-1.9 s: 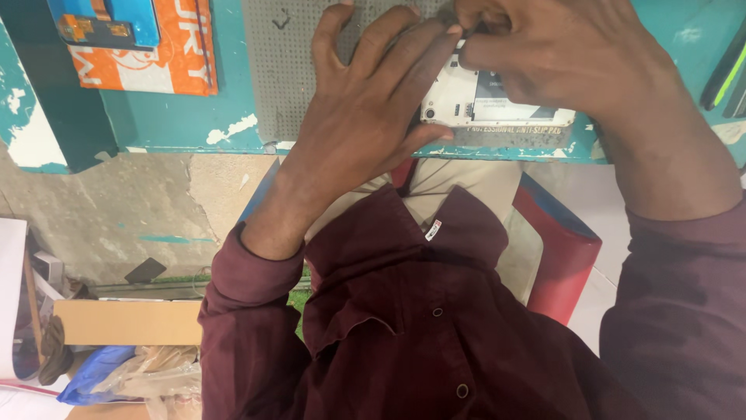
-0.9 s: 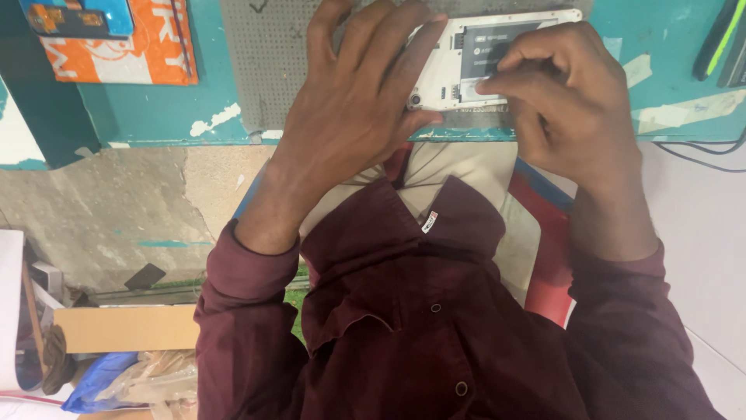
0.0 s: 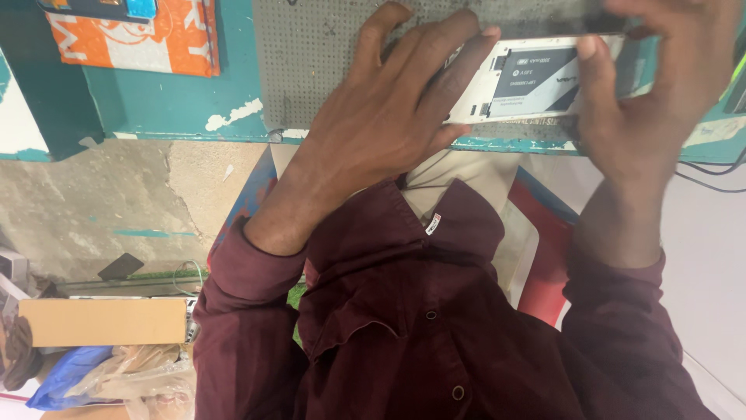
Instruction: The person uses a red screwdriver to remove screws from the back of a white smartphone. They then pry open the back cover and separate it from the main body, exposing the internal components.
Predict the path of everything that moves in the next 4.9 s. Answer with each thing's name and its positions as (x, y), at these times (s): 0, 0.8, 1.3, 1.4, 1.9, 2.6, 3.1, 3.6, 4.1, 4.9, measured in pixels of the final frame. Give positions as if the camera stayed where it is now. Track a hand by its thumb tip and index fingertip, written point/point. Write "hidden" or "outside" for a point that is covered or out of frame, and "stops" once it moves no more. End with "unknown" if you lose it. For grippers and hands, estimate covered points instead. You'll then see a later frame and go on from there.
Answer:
white smartphone: (530, 79) (561, 110) (549, 102) (547, 102) (553, 102) (553, 54) (537, 73) (538, 90) (539, 103) (524, 92)
grey and white phone battery: (542, 81) (563, 116) (535, 116) (538, 115) (548, 113) (539, 103) (707, 7) hidden hidden hidden
left hand: (465, 135)/(488, 31) (500, 160)/(510, 92) (485, 140)/(491, 104) (486, 140)/(492, 102) (493, 141)/(504, 98) (490, 112)/(498, 56) (495, 107)/(503, 43) (504, 116)/(521, 54) (506, 137)/(530, 64) (458, 143)/(438, 88)
right hand: (593, 53)/(611, 31) (606, 95)/(685, 54) (567, 119)/(623, 109) (566, 120)/(618, 105) (591, 104)/(629, 102) (598, 120)/(625, 123) (744, 25)/(745, 28) outside (605, 77)/(608, 40) (550, 16)/outside

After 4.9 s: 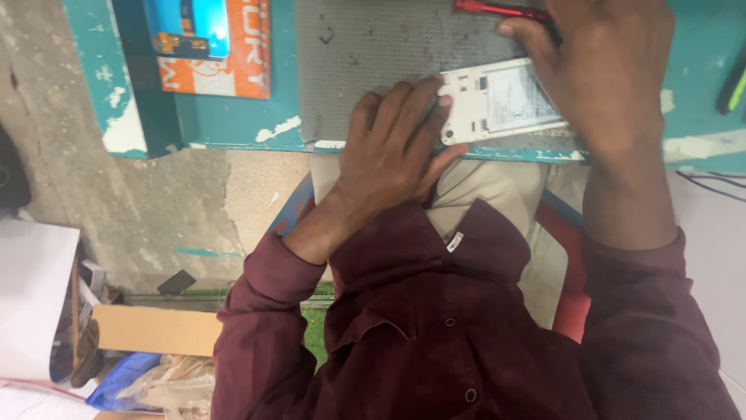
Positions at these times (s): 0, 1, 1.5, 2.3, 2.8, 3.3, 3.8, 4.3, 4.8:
white smartphone: (513, 100) (519, 78) (524, 73) (532, 70) (538, 70) (542, 68) (544, 67) (546, 74) (546, 74)
red screwdriver: (511, 10) (685, 50) (688, 83) (693, 64) (708, 68) (721, 66) (715, 71) (737, 74) (727, 71)
left hand: (461, 149)/(438, 100) (466, 128)/(443, 82) (472, 123)/(448, 78) (477, 122)/(456, 75) (481, 123)/(461, 74) (486, 122)/(465, 73) (487, 120)/(468, 70) (488, 126)/(469, 78) (484, 131)/(468, 80)
right hand: (527, 38)/(551, 9) (652, 77)/outside (625, 98)/outside (639, 85)/outside (642, 87)/outside (633, 83)/outside (676, 70)/outside (643, 88)/outside (642, 92)/outside

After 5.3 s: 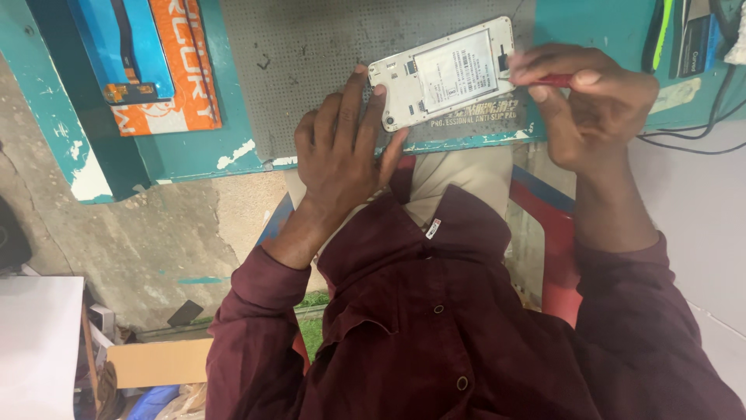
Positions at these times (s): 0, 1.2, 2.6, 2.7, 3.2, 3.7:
red screwdriver: (548, 79) (553, 73) (574, 70) (566, 73) (592, 69) (609, 59)
left hand: (405, 127)/(376, 89) (405, 129)/(378, 90) (501, 85)/(511, 76) (504, 86)/(510, 75) (509, 86)/(499, 70) (498, 81)/(495, 67)
right hand: (527, 86)/(583, 72) (515, 85)/(595, 63) (544, 77)/(623, 53) (534, 86)/(608, 64) (557, 75)/(656, 58) (572, 63)/(679, 50)

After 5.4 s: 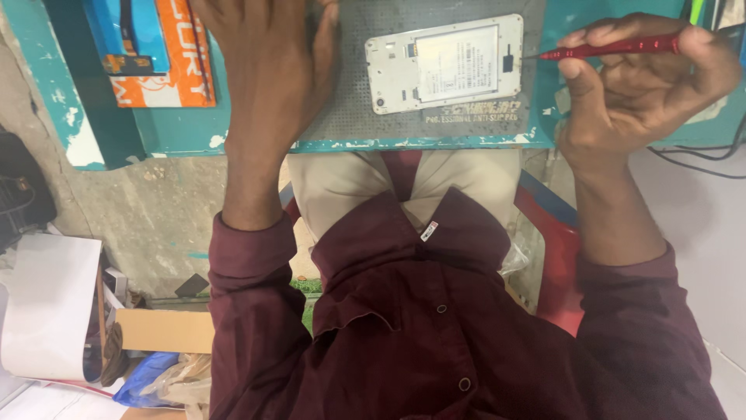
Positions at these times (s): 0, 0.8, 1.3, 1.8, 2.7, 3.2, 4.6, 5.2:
white smartphone: (444, 64) (444, 64) (444, 64) (444, 64) (444, 64) (444, 64) (444, 83) (443, 80)
red screwdriver: (606, 48) (574, 40) (567, 43) (564, 47) (555, 51) (552, 52) (329, 72) (303, 44)
left hand: (320, 23)/(309, 0) (301, 29)/(290, 17) (283, 38)/(277, 28) (319, 66)/(295, 39) (283, 48)/(273, 24) (287, 48)/(283, 24) (398, 140)/(358, 64) (400, 134)/(363, 58)
right hand: (566, 58)/(683, 38) (571, 55)/(633, 30) (566, 55)/(612, 34) (566, 58)/(608, 33) (564, 58)/(604, 32) (561, 59)/(603, 34) (432, 64)/(484, 53) (428, 59)/(470, 51)

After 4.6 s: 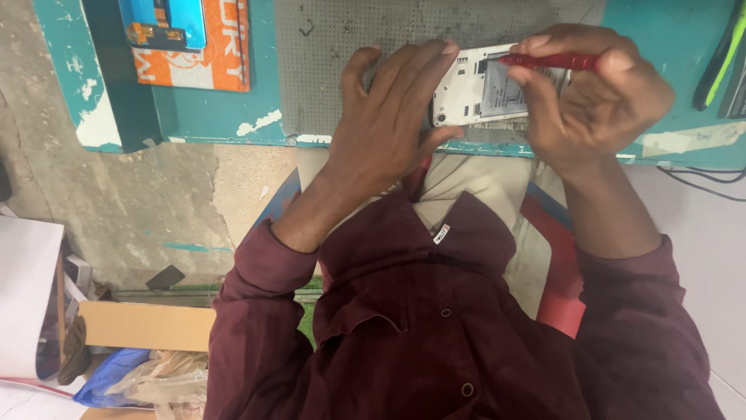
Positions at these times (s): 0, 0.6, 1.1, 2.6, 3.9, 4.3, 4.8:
white smartphone: (504, 83) (501, 79) (501, 80) (512, 75) (548, 63) (515, 78) (500, 78)
red screwdriver: (548, 61) (506, 18) (483, 6) (642, 32) (610, 63) stops
left hand: (458, 137)/(440, 55) (461, 131)/(442, 50) (459, 132)/(445, 51) (412, 85)/(422, 51) (391, 82)/(400, 79) (343, 37)/(338, 29) (326, 56)/(356, 21)
right hand: (519, 63)/(617, 56) (514, 56)/(598, 52) (502, 52)/(590, 47) (601, 87)/(606, 64) (631, 70)/(621, 70) (589, 66)/(593, 52) (591, 72)/(600, 48)

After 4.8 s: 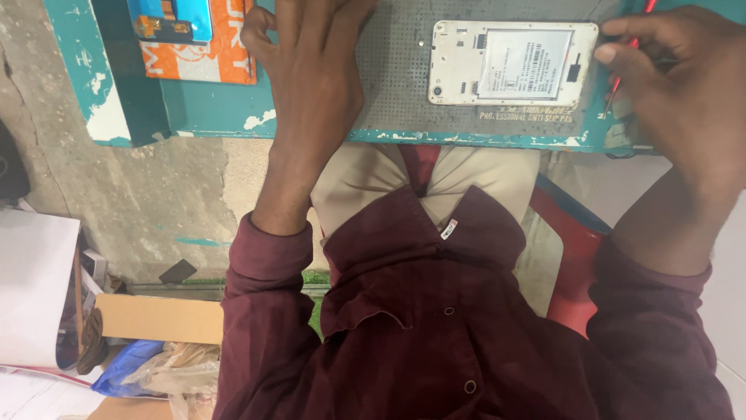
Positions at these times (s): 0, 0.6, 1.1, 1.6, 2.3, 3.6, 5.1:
white smartphone: (512, 63) (511, 62) (512, 59) (572, 40) (465, 72) (460, 77) (459, 79)
red screwdriver: (632, 49) (659, 11) stops
left hand: (332, 41)/(363, 4) (352, 58)/(383, 12) (408, 75)/(410, 23) (450, 95)/(419, 14) (426, 90)/(388, 6) (436, 153)/(403, 43) (455, 148)/(451, 17)
right hand: (607, 55)/(618, 30) (619, 65)/(654, 8) (530, 109)/outside (585, 68)/(591, 41) (492, 114)/(505, 97) (470, 109)/(477, 98) (473, 103)/(477, 106)

